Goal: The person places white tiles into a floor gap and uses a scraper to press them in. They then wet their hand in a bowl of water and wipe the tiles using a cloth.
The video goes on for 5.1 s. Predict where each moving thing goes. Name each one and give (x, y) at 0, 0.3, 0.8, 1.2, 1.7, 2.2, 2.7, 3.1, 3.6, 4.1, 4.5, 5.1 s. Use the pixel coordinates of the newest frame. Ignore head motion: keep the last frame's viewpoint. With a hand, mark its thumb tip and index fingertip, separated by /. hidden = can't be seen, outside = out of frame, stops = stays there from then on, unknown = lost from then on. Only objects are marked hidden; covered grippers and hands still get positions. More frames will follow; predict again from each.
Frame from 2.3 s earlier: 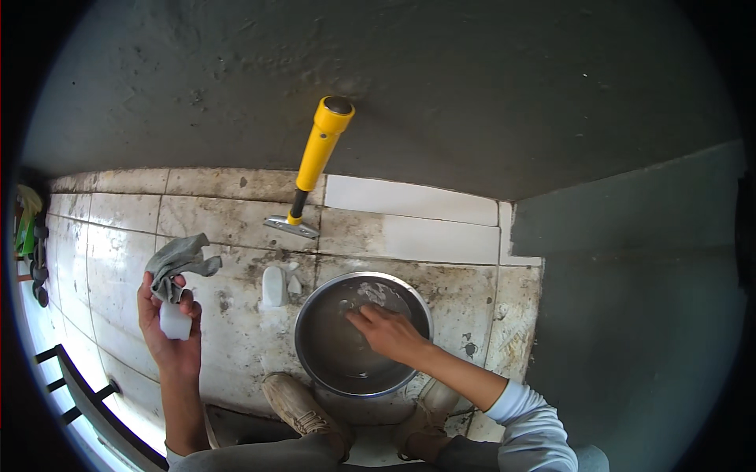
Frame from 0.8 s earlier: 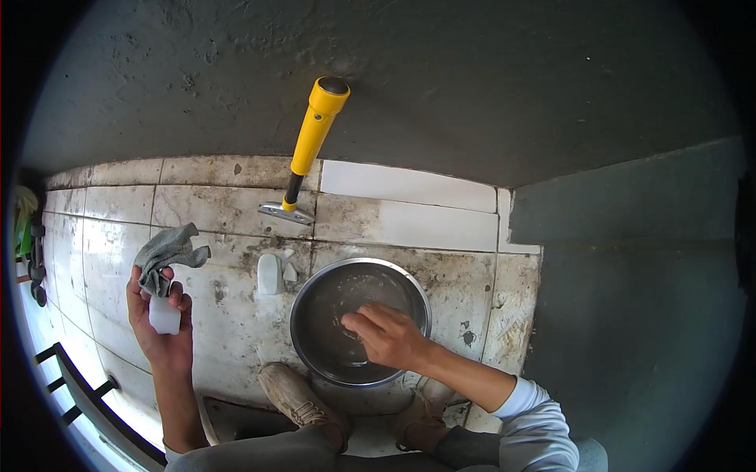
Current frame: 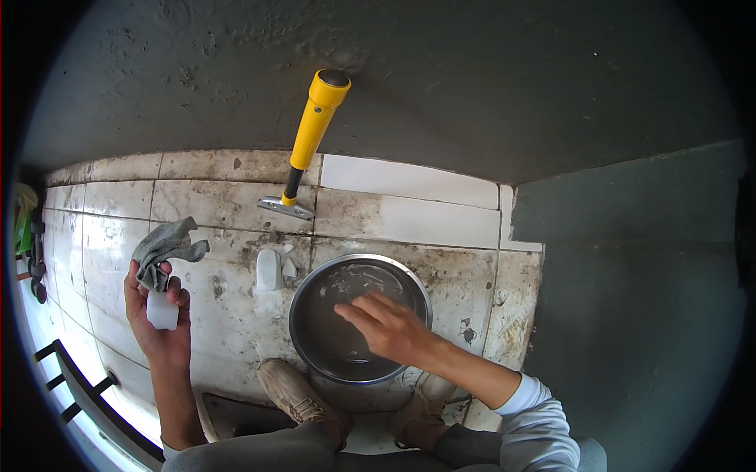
grey cloth bunched with white sponge block: (162, 267) (162, 267) (174, 269) (175, 269) (198, 272) (219, 263) (195, 261) (189, 263) (190, 260) (190, 257) (196, 246) (210, 241)
small white sponge piece: hidden hidden hidden (334, 293) (259, 274) (236, 276) (210, 267) (198, 272) (197, 270) (196, 268) (201, 257) (213, 252)
small white sponge piece: (287, 248) (287, 248) (287, 248) (287, 248) hidden hidden hidden hidden hidden (416, 216) (413, 216) hidden
left hand: (132, 268)/(148, 264) (133, 267)/(149, 262) (140, 265)/(159, 259) (146, 264)/(166, 260) (173, 261)/(196, 255) (225, 266)/(235, 264) (199, 262)/(211, 257) (186, 266)/(198, 260) (183, 266)/(193, 264) (184, 262)/(192, 260) (188, 249)/(197, 250) (200, 241)/(209, 246)
right hand: (365, 318)/(344, 309) (357, 328)/(344, 318) (357, 317)/(347, 308) (336, 304)/(327, 295) (264, 282)/(256, 266) (249, 277)/(241, 264) (300, 243)/(295, 243) (297, 244)/(296, 246) (290, 249)/(289, 248) (419, 221)/(420, 220) (418, 218)/(418, 217) (419, 210)/(418, 210)

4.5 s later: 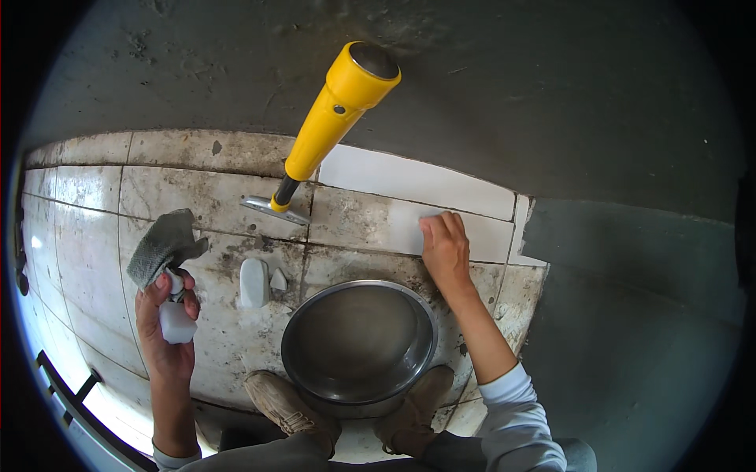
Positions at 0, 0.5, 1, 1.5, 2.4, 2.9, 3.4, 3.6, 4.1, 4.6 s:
grey cloth bunched with white sponge block: (168, 268) (184, 260) (184, 254) (182, 257) (176, 257) (184, 262) (185, 264) (182, 265) (194, 267) hidden
small white sponge piece: (175, 282) (190, 274) (188, 269) (186, 271) (180, 273) (188, 274) (194, 280) (190, 281) (205, 287) hidden
left hand: (159, 275)/(170, 271) (172, 265)/(184, 266) (172, 261)/(184, 262) (168, 264)/(181, 264) (163, 265)/(177, 267) (167, 266)/(181, 267) (173, 274)/(187, 269) (172, 273)/(185, 268) (184, 277)/(197, 265) unknown
right hand: (428, 224)/(428, 223) (430, 215)/(429, 216) (427, 228)/(427, 229) (429, 222)/(428, 225) (425, 228)/(425, 230) (421, 220)/(422, 222) (417, 214)/(419, 215) (415, 221)/(416, 223) (410, 209)/(411, 211) (405, 225)/(406, 227)

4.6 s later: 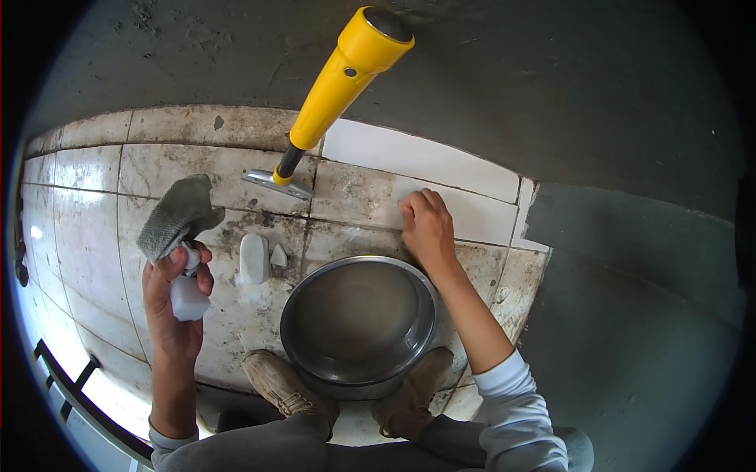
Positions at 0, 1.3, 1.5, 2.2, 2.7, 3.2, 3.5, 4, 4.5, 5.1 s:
grey cloth bunched with white sponge block: hidden (178, 249) (179, 240) (178, 235) (171, 242) (175, 246) (172, 242) (171, 238) (175, 249) (161, 249)
small white sponge piece: hidden (189, 264) (189, 257) (188, 256) (181, 258) (185, 262) (182, 259) (180, 258) (186, 263) (172, 265)
right hand: (408, 202)/(409, 204) (415, 208)/(416, 209) (412, 188)/(414, 190) (437, 192)/(437, 191) (441, 191)/(441, 189) (427, 223)/(427, 224) (422, 224)/(421, 223) (418, 238)/(413, 231) (413, 238)/(407, 230) (419, 239)/(413, 230)

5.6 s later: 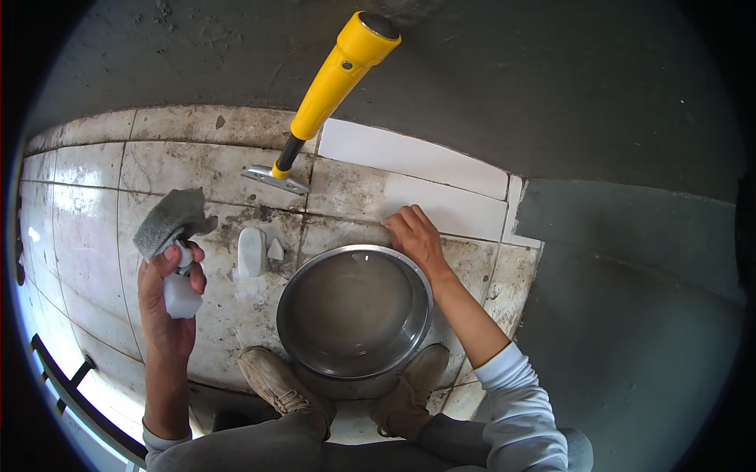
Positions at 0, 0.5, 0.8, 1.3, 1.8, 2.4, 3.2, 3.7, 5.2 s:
grey cloth bunched with white sponge block: (175, 243) (173, 234) (179, 235) (185, 236) (195, 239) (185, 244) (188, 241) (189, 240) (183, 238)
small white sponge piece: (185, 256) (183, 252) (190, 252) (194, 254) (206, 254) (195, 262) (200, 256) (202, 256) (195, 256)
left hand: (165, 247)/(177, 243) (165, 243)/(177, 240) (173, 243)/(185, 237) (180, 244)/(192, 241) (186, 251)/(197, 245) (182, 252)/(193, 249) (184, 248)/(195, 247) (185, 246)/(196, 245) (179, 247)/(191, 243)
right hand: (400, 233)/(393, 227) (416, 210)/(417, 209) (410, 184)/(411, 188) (406, 201)/(408, 203) (407, 211)/(407, 211) (417, 205)/(417, 207) (423, 220)/(419, 217) (420, 221)/(418, 215) (404, 223)/(404, 216)

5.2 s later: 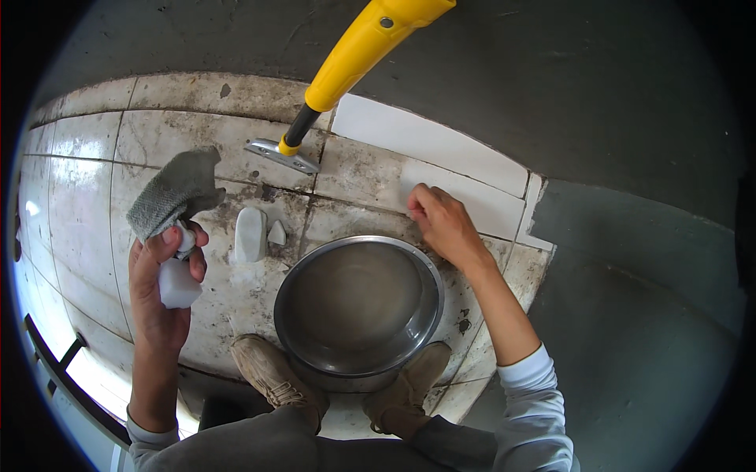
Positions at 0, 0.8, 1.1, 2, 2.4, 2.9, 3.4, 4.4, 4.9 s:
grey cloth bunched with white sponge block: (174, 217) (177, 220) (177, 221) (165, 223) (169, 223) (162, 230) (163, 233) (148, 239) (154, 235)
small white sponge piece: (185, 238) (191, 239) (190, 239) (178, 240) (180, 241) (175, 248) (175, 253) (168, 252) (171, 245)
left hand: (167, 228)/(182, 223) (169, 226)/(185, 218) (169, 227)/(186, 221) (163, 234)/(176, 222) (162, 233)/(175, 221) (154, 238)/(168, 231) (156, 247)/(171, 234) (150, 246)/(167, 226) (155, 238)/(172, 222)
right hand: (419, 212)/(420, 205) (416, 211)/(419, 203) (412, 211)/(412, 202) (434, 230)/(427, 212) (358, 321)/(342, 306) (354, 318)/(333, 299) (360, 307)/(352, 291) (255, 233)/(251, 227) (249, 226)/(245, 220)

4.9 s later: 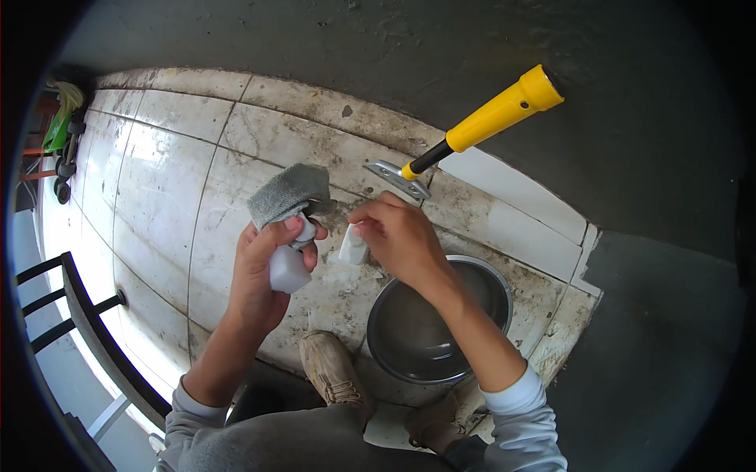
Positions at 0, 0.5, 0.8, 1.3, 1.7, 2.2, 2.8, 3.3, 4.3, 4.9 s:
grey cloth bunched with white sponge block: (289, 217) (328, 249) (319, 232) (328, 235) (281, 212) (282, 213) (283, 206) (290, 203) (295, 203) (285, 208)
small white sponge piece: (306, 230) (321, 246) (331, 256) (359, 242) (549, 240) (536, 230) (537, 233) (523, 221) (487, 211) (530, 232)
left hand: (294, 220)/(307, 211) (339, 276)/(348, 246) (315, 249)/(327, 240) (315, 239)/(334, 244) (259, 207)/(283, 203) (261, 210)/(282, 207) (266, 204)/(285, 199) (274, 199)/(293, 198) (280, 201)/(298, 199) (269, 207)/(288, 204)
right hand: (361, 233)/(359, 227) (371, 236)/(354, 201) (356, 283)/(354, 252) (372, 262)/(380, 238) (549, 245)/(554, 237) (539, 237)/(541, 233) (538, 233)/(539, 230) (525, 226)/(528, 225) (492, 212)/(493, 212) (531, 235)/(532, 234)

